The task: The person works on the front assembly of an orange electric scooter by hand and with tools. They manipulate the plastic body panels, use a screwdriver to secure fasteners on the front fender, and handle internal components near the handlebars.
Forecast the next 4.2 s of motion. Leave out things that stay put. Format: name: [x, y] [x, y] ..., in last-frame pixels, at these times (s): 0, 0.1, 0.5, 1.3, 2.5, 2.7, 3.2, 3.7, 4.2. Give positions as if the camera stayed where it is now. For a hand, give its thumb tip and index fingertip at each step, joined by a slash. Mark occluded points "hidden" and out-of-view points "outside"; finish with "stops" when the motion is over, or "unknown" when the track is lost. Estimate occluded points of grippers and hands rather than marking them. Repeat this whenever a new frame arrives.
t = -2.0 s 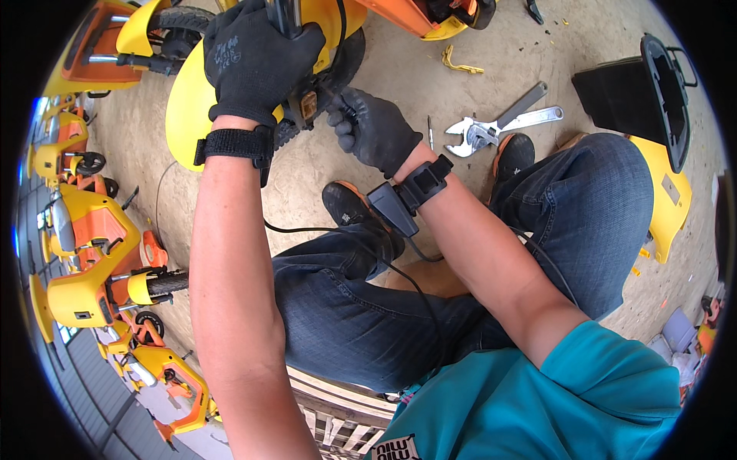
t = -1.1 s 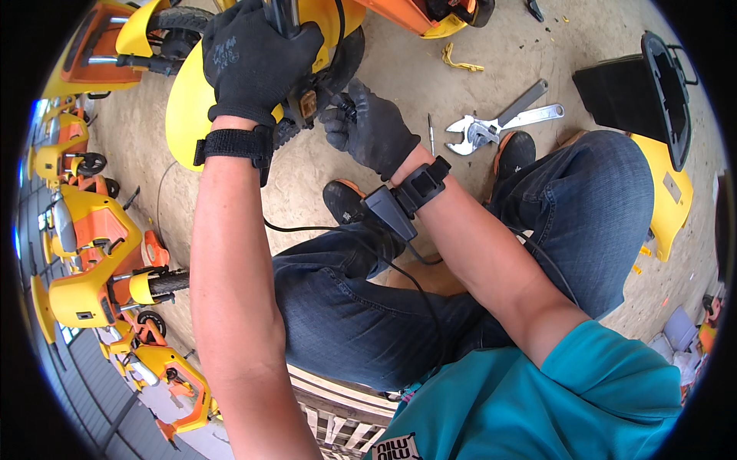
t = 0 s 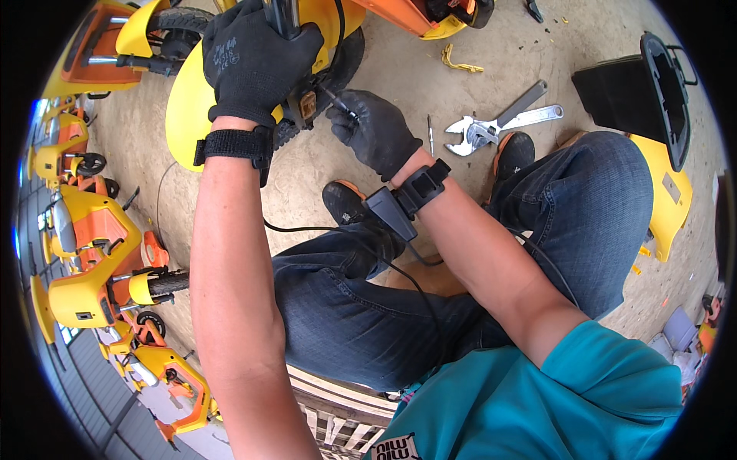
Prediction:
small black-handled screwdriver: [340, 103] [333, 96] [339, 106] [386, 126] hidden hidden hidden [679, 139] [630, 165]
left hand: [310, 29]/[290, 14] [310, 27]/[290, 13] [308, 28]/[285, 15] [307, 29]/[283, 18] [310, 32]/[289, 18] [308, 35]/[284, 20] [316, 27]/[293, 11] [308, 32]/[280, 7] [303, 49]/[258, 16]
right hand: [343, 98]/[336, 99] [343, 102]/[339, 97] [341, 104]/[337, 96] [379, 126]/[376, 125] [408, 182]/[405, 179] [411, 182]/[410, 178] [453, 97]/[460, 98] [681, 141]/[671, 144] [634, 152]/[630, 162]

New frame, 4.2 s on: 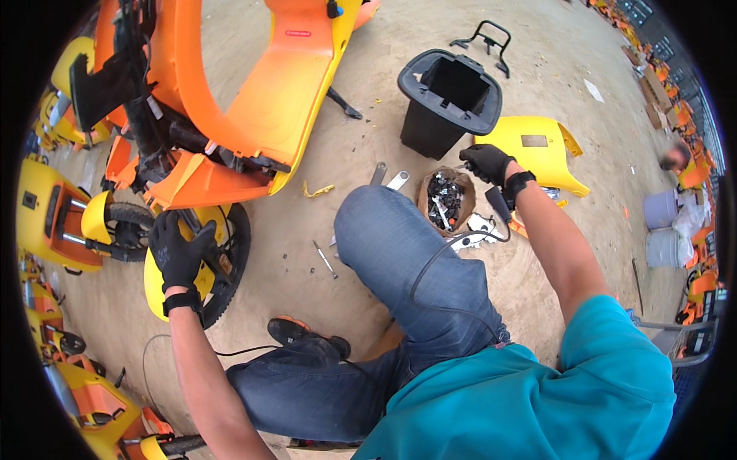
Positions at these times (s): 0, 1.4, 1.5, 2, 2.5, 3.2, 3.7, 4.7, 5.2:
small black-handled screwdriver: [466, 166] [223, 268] [220, 269] [220, 268] [218, 267] [225, 275] [229, 268] [220, 267] [220, 265]
left hand: [209, 228]/[179, 212] [191, 258]/[152, 246] stops
right hand: [462, 154]/[465, 164] [227, 268]/[232, 277] [223, 268]/[227, 277] [223, 266]/[225, 275] [223, 264]/[226, 274] [218, 262]/[220, 279] [230, 252]/[224, 267] [226, 260]/[222, 269] [227, 258]/[222, 265]

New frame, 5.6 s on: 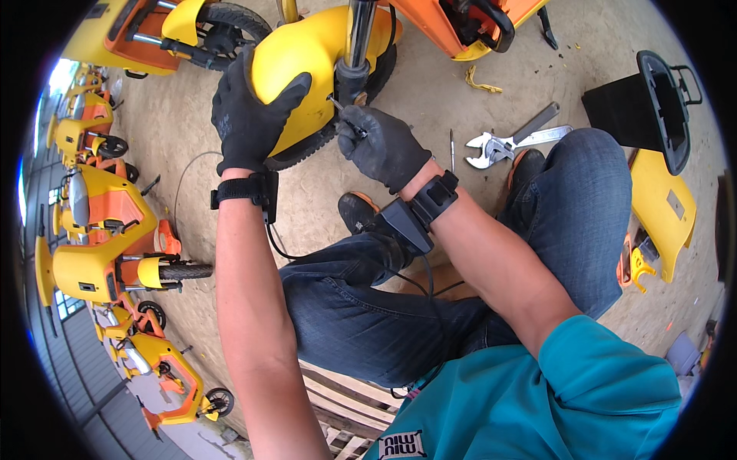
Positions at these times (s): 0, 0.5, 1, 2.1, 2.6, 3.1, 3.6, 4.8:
right hand: [355, 103]/[346, 109] [353, 106]/[343, 112] [352, 107]/[344, 114] [359, 103]/[347, 110] [355, 102]/[345, 109] [356, 103]/[345, 108] [357, 105]/[346, 113] [346, 143]/[344, 137]

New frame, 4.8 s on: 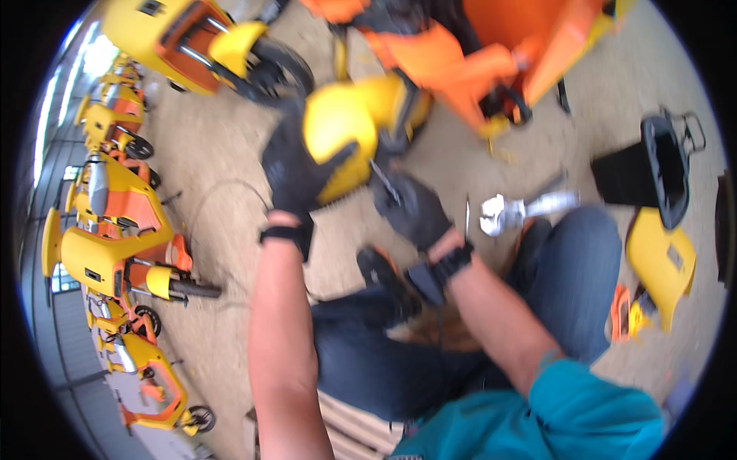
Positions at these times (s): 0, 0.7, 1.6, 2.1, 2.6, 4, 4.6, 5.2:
small black-handled screwdriver: [386, 182] [397, 177] [397, 178] [395, 179] [393, 181] [499, 139] [476, 164] [481, 152]
left hand: [353, 147]/[309, 106] [367, 146]/[317, 104] [366, 140]/[318, 96] [366, 141]/[318, 97] [367, 139]/[319, 96] [447, 136]/[413, 89] [449, 152]/[451, 125] [404, 113]/[421, 112]
right hand: [382, 196]/[381, 190] [392, 191]/[390, 189] [406, 165]/[389, 169] [398, 169]/[388, 162] [396, 173]/[386, 158] [516, 138]/[488, 104] [479, 159]/[454, 142] [488, 146]/[466, 148]

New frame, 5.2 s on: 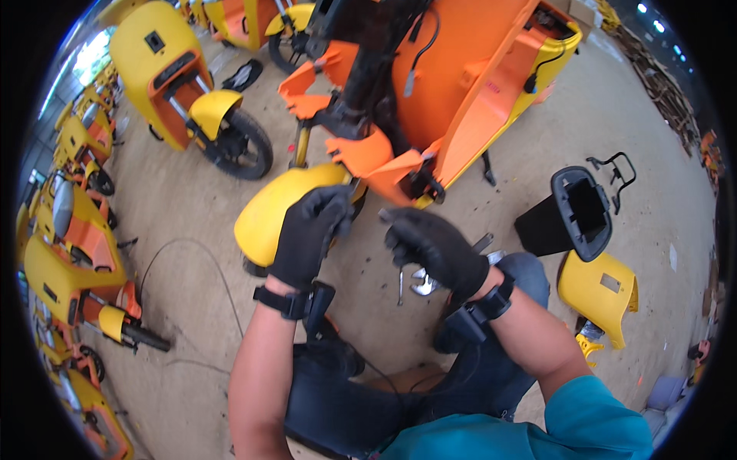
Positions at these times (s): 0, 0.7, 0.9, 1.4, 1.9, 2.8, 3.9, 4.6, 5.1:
small black-handled screwdriver: [394, 224] [413, 219] [406, 223] [410, 225] [435, 202] [478, 166] [472, 180] [580, 259] hidden
scooter front wheel assembly with yellow fender: [282, 216] [282, 216] [282, 216] [282, 216] [290, 215] [312, 232] [326, 247] [315, 250] [321, 252]
left hand: [339, 198]/[351, 197] [383, 221]/[388, 214] [380, 219]/[382, 207] [339, 197]/[365, 191] [247, 188]/[244, 189] [287, 218]/[282, 218] [272, 225]/[267, 236] [296, 224]/[295, 215] [266, 227]/[271, 232]
right hand: [398, 219]/[384, 222] [395, 232]/[388, 217] [388, 238]/[381, 228] [396, 233]/[396, 239] [417, 206]/[417, 211] [458, 162]/[459, 148] [477, 163]/[468, 164] [576, 256]/[573, 260] [557, 287]/[550, 290]

